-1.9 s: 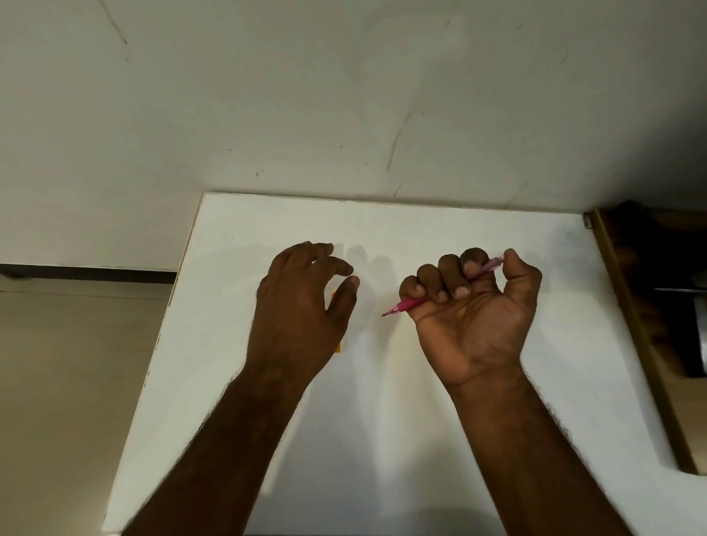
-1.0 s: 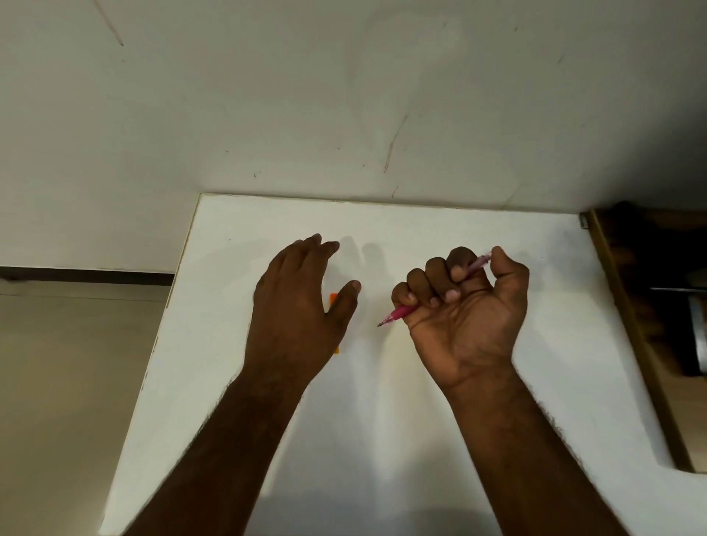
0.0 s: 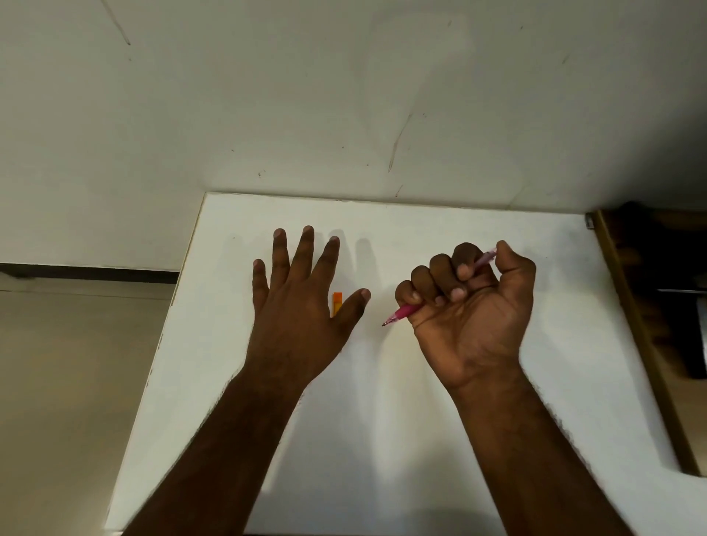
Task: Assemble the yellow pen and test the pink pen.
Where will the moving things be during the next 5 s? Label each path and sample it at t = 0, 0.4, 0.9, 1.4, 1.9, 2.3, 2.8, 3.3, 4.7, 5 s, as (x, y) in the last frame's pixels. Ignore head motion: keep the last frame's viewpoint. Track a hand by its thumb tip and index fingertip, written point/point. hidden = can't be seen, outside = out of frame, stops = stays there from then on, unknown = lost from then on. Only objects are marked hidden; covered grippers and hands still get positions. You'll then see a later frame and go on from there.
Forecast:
right hand: (489, 243)/(461, 278) (488, 245)/(461, 280) (494, 244)/(466, 278) (499, 247)/(467, 278) (498, 247)/(466, 278) (502, 248)/(471, 279) (503, 255)/(476, 287) (496, 248)/(469, 280) (489, 247)/(462, 283) (492, 246)/(462, 279)

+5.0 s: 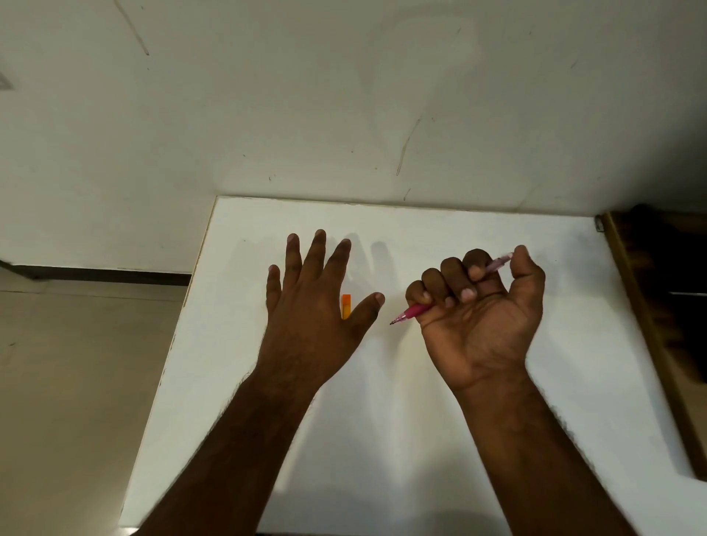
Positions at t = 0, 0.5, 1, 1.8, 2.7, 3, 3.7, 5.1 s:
right hand: (502, 248)/(472, 281) (497, 252)/(469, 283) (495, 253)/(470, 284) (499, 252)/(472, 284) (480, 243)/(462, 244) (500, 245)/(471, 275) (500, 248)/(469, 280) (494, 249)/(465, 284)

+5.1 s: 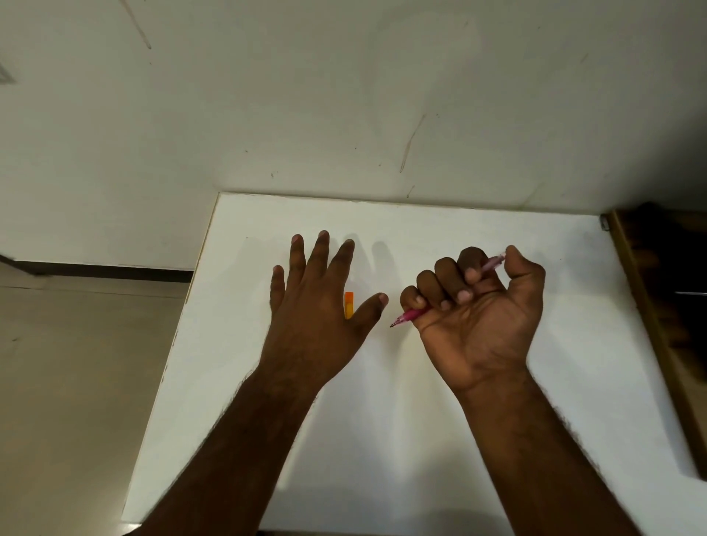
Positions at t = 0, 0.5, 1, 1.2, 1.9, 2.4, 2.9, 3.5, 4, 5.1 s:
right hand: (499, 247)/(469, 282) (493, 248)/(464, 281) (496, 247)/(468, 283) (497, 248)/(469, 283) (496, 249)/(468, 284) (485, 242)/(459, 253) (509, 250)/(477, 281) (510, 243)/(471, 284) (509, 243)/(474, 288) (511, 242)/(473, 293)

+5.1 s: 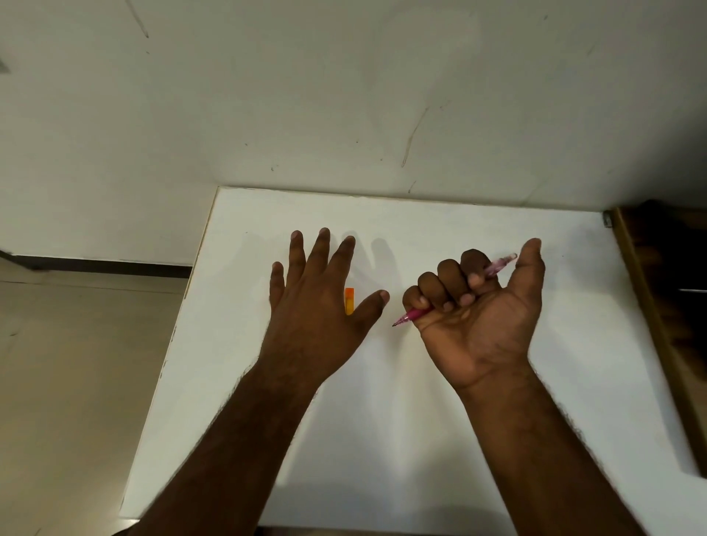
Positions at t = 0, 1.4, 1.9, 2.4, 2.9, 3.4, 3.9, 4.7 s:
pink pen: (455, 291) (454, 299) (458, 291) (441, 292) (441, 291) (435, 292) (435, 286) (452, 282)
right hand: (514, 238)/(474, 289) (510, 241)/(476, 299) (511, 232)/(471, 296) (476, 240)/(437, 294) (474, 242)/(439, 291) (459, 246)/(429, 296) (464, 239)/(421, 278) (501, 239)/(466, 275)

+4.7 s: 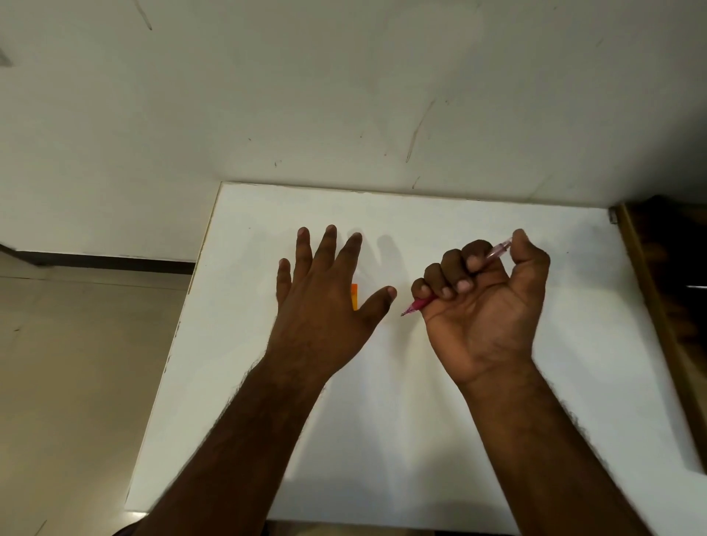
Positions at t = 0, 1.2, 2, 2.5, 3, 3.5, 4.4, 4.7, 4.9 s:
right hand: (507, 235)/(471, 271) (489, 232)/(451, 275) (498, 224)/(447, 274) (498, 228)/(448, 265) (486, 233)/(463, 284) (493, 231)/(465, 279) (481, 231)/(459, 243) (503, 231)/(459, 266) (509, 232)/(467, 269)

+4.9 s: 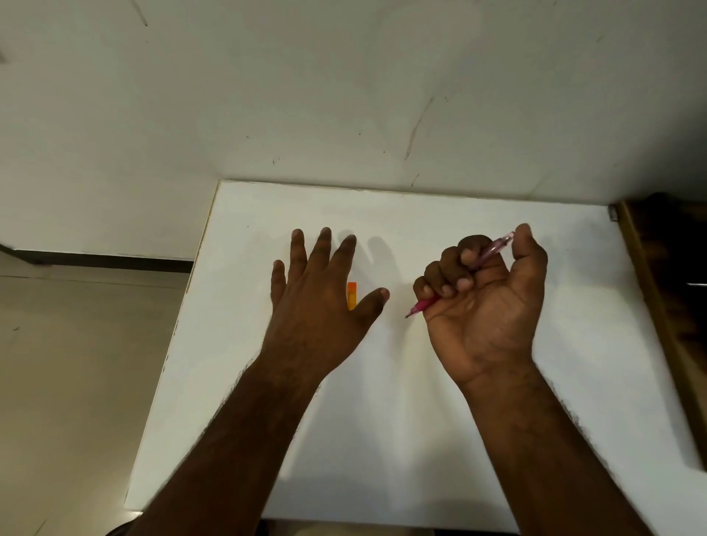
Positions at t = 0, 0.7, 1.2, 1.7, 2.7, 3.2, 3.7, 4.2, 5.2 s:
right hand: (508, 230)/(465, 267) (498, 232)/(461, 269) (509, 237)/(475, 269) (513, 239)/(484, 269) (507, 238)/(480, 272) (511, 240)/(482, 272) stops

